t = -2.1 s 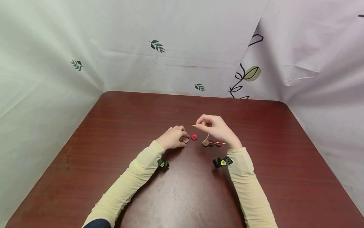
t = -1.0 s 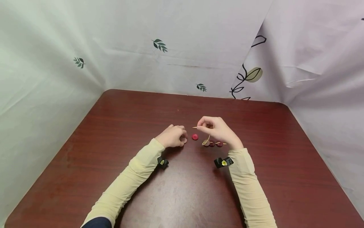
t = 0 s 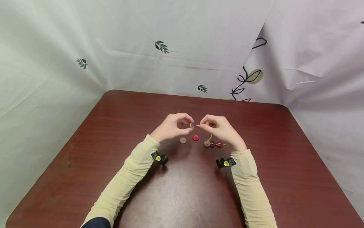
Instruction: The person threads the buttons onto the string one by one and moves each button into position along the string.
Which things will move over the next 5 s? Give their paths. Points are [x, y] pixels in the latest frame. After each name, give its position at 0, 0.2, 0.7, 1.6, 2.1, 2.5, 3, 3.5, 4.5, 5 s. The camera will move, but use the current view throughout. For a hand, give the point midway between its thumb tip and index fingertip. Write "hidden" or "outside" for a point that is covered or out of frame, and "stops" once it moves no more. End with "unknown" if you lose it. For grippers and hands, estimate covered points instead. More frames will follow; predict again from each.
yellow string: [211, 136] [211, 136] [210, 137] [208, 137] [208, 136] [207, 137] [207, 137] [207, 137] [203, 139] [196, 142]

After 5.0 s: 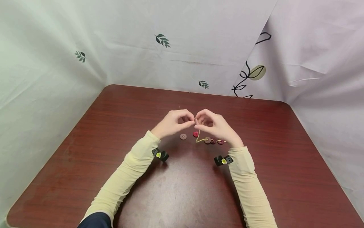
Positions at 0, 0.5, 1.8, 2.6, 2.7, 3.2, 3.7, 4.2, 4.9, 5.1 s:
yellow string: [197, 139] [196, 139] [199, 140] [200, 133] [200, 132] [200, 131] [196, 134] [198, 131] stops
pinkish-tan button: [197, 122] [197, 122] [199, 132] [201, 135] [202, 135] [202, 136] [199, 140] [200, 138] [202, 142] [203, 141]
left hand: [192, 124] [192, 124] [191, 123] [189, 119] [189, 118] [188, 117] stops
right hand: [193, 124] [194, 125] [196, 136] [199, 139] [200, 139] [200, 140] [203, 141] [200, 139] [199, 144] [201, 144]

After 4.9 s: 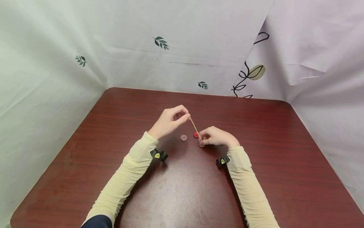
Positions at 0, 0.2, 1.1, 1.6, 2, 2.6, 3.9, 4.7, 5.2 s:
yellow string: [197, 132] [198, 131] [202, 131] [200, 133] [200, 133] [198, 133] [205, 134] stops
left hand: [187, 117] [187, 117] [187, 117] [189, 119] [190, 120] [190, 120] [191, 122] [188, 133] [185, 137]
right hand: [199, 145] [201, 145] [206, 143] [207, 140] [204, 130] [194, 118] [194, 122] [195, 124] [195, 126]

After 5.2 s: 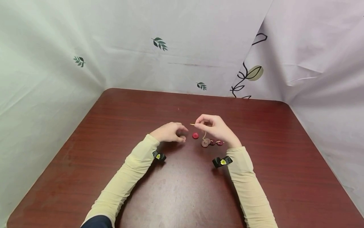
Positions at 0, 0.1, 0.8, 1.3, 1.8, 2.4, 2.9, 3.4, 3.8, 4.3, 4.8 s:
pinkish-tan button: [183, 138] [183, 138] [182, 139] [181, 140] [182, 140] [184, 136] [186, 133] [187, 130] [189, 128] [189, 125] [189, 124]
left hand: [184, 137] [184, 138] [181, 141] [180, 141] [180, 141] [180, 140] [184, 135] [186, 131] [187, 129] stops

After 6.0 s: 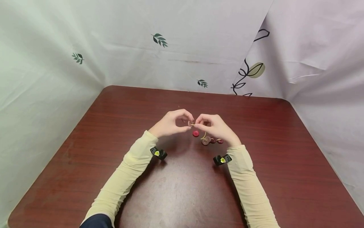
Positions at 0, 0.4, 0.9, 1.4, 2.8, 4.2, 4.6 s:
yellow string: [205, 135] [204, 135] [203, 135] [203, 135] [203, 135] [197, 133] [198, 133]

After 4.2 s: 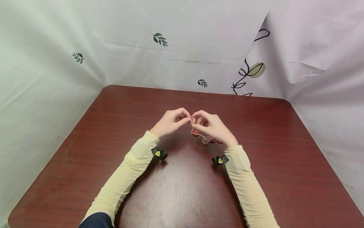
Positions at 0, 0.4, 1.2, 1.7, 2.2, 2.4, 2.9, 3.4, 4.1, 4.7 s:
pinkish-tan button: [193, 120] [194, 122] [195, 125] [197, 128] [199, 130] [200, 132] [201, 137] [201, 139] stops
right hand: [189, 123] [190, 124] [193, 127] [194, 130] [197, 133] [198, 134] [199, 140] [199, 141] [200, 141] [192, 121]

